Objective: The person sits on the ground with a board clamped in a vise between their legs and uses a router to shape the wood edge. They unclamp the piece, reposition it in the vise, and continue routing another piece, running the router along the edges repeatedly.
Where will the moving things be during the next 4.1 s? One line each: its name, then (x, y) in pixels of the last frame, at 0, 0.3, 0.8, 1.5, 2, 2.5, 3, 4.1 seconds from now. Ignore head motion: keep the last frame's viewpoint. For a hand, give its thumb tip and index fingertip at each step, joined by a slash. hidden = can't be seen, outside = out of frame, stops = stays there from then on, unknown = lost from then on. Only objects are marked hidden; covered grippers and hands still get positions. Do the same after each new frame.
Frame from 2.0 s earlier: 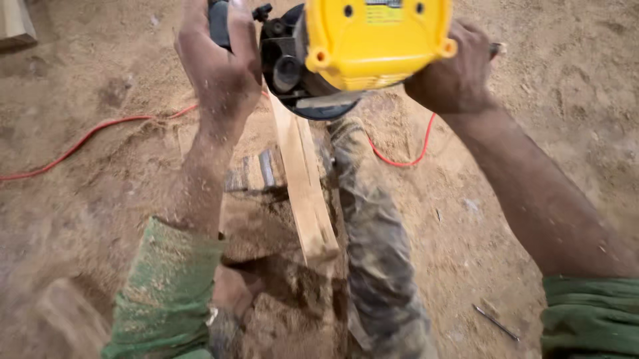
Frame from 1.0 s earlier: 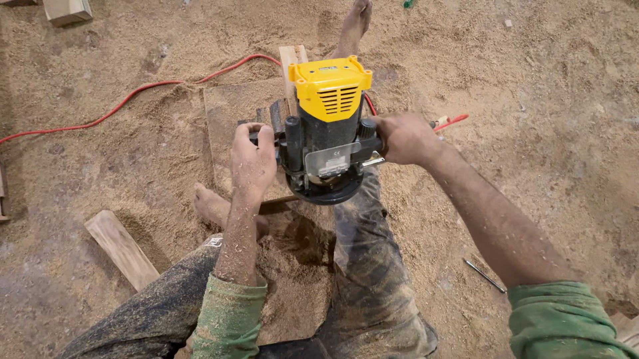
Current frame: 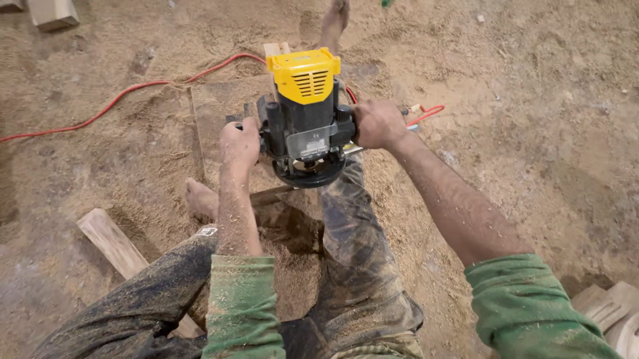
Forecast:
left hand: (250, 118)/(249, 131) (251, 120)/(250, 132) (249, 121)/(249, 132) (251, 120)/(251, 125) (250, 120)/(250, 125) (247, 118)/(248, 121) (247, 116)/(248, 118) (244, 109)/(244, 109)
right hand: (355, 126)/(358, 124) (354, 126)/(360, 125) (346, 127)/(354, 124) (345, 129)/(356, 122) (353, 127)/(356, 118) (360, 128)/(351, 109) (349, 119)/(353, 114) (346, 111)/(352, 108)

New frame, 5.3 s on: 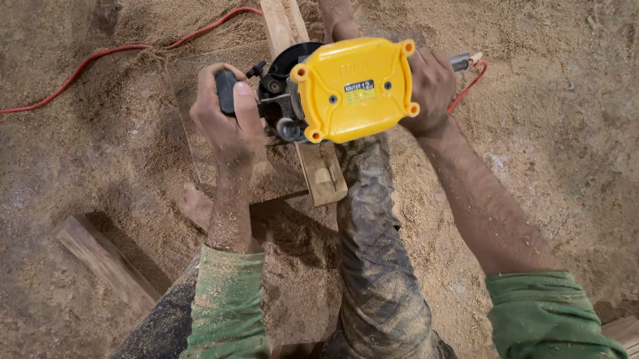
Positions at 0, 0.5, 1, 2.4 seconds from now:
yellow and black router: (337, 94) (326, 64) (307, 26) (337, 101)
left hand: (239, 81)/(239, 78) (230, 52)/(228, 48) outside (251, 105)/(251, 110)
right hand: (378, 73)/(394, 73) (366, 40)/(384, 36) outside (378, 113)/(379, 83)

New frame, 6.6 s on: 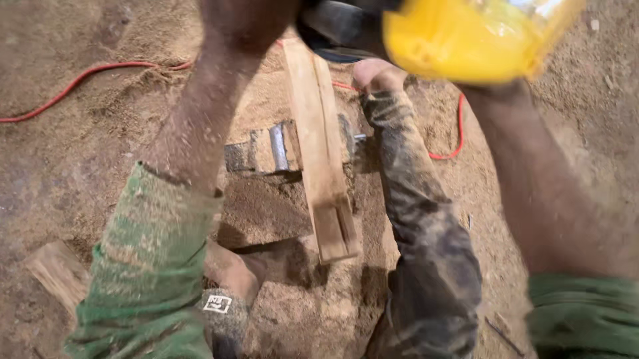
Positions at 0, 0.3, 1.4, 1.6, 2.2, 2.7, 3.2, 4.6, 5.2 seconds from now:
yellow and black router: (429, 30) (573, 69) (569, 223) (567, 229) (566, 209) (594, 241) stops
curved grooved wooden piece: (319, 150) (319, 150) (319, 150) (319, 150) (319, 150) (319, 150) (322, 134) (273, 126) (294, 181)
metal vise on a base board: (280, 148) (280, 148) (280, 148) (280, 148) (280, 148) (280, 148) (291, 138) (272, 184) (309, 210)
right hand: (436, 6)/outside (528, 125)/(548, 111) (533, 254)/(513, 238) (543, 261)/(522, 246) (525, 229)/(513, 226) (556, 285)/(556, 280) (322, 204)/(338, 173) (351, 105)/(380, 77) (326, 122)/(368, 103)

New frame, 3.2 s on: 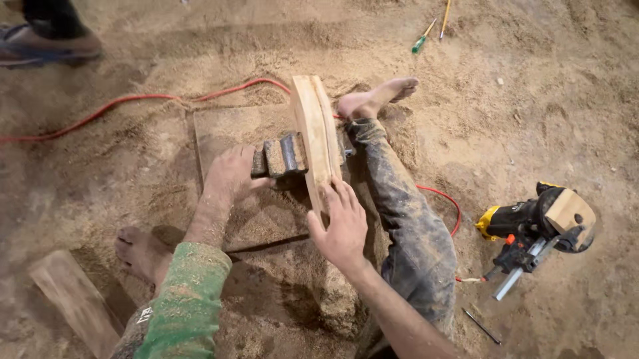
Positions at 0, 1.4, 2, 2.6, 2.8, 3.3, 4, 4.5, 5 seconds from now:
curved grooved wooden piece: (319, 145) (275, 147) (293, 189) (249, 174) (256, 173) (286, 172) (280, 167) (276, 163) (278, 174)
metal vise on a base board: (290, 156) (273, 194) (306, 212) (270, 192) (275, 193) (269, 189) (263, 184) (263, 185) (264, 191)
left hand: (271, 183)/(247, 158) (256, 225)/(236, 235) (262, 211)/(240, 199) (242, 228)/(237, 225) (255, 224)/(241, 213) (300, 216)/(284, 205) (282, 200)/(273, 192) (274, 180)/(265, 174) (282, 184)/(267, 179)
right hand: (316, 211)/(328, 183) (335, 133)/(356, 113) (315, 146)/(348, 133) (245, 121)/(261, 98) (254, 123)/(273, 106) (281, 120)/(285, 109) (274, 133)/(284, 121) (273, 148)/(280, 129) (284, 162)/(283, 147)

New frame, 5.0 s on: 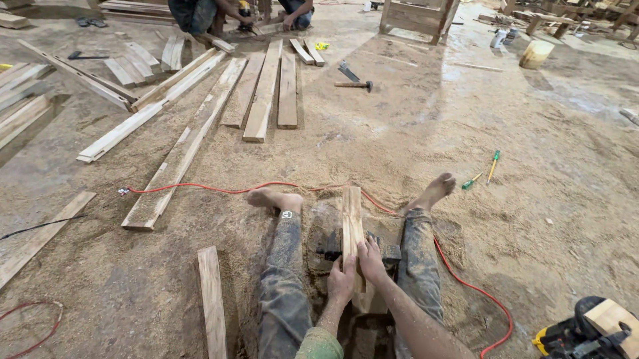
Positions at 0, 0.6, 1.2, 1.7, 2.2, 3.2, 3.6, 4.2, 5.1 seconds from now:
curved grooved wooden piece: (352, 237) (357, 263) (363, 254) (362, 257) (364, 260) (365, 253) (365, 253) (365, 253) (371, 262)
metal vise on a base board: (339, 249) (346, 270) (382, 267) (384, 267) (381, 261) stops
left hand: (352, 252)/(341, 253) (355, 295)/(352, 289) (354, 279)/(352, 275) (354, 268)/(353, 264) (354, 269)/(359, 268) (288, 218)/(285, 221) (174, 244)/(176, 251) (351, 267)/(330, 264) (370, 293)/(347, 296)
right hand: (357, 234)/(358, 229) (366, 283)/(371, 271) (366, 275)/(370, 266) (400, 341)/(401, 325) (340, 357)/(337, 343) outside outside outside outside/(447, 358)

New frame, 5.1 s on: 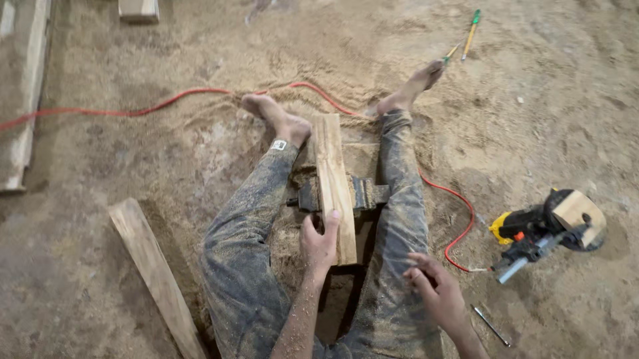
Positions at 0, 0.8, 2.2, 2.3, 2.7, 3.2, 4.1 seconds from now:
yellow and black router: (547, 229) (547, 229) (543, 228) (543, 228) (516, 230) (383, 245) (354, 255)
curved grooved wooden piece: (334, 187) (328, 174) stops
left hand: (335, 212)/(310, 213) (295, 123)/(287, 134) (300, 226)/(290, 211) (302, 228)/(291, 213) (305, 220)/(294, 200) (314, 206)/(312, 197) (294, 228)/(292, 225)
right hand: (413, 273)/(410, 256) (413, 261)/(408, 254) (532, 245)/(522, 239) (524, 231)/(519, 231) (511, 272)/(509, 274) (428, 243)/(428, 236) (403, 252)/(408, 238)

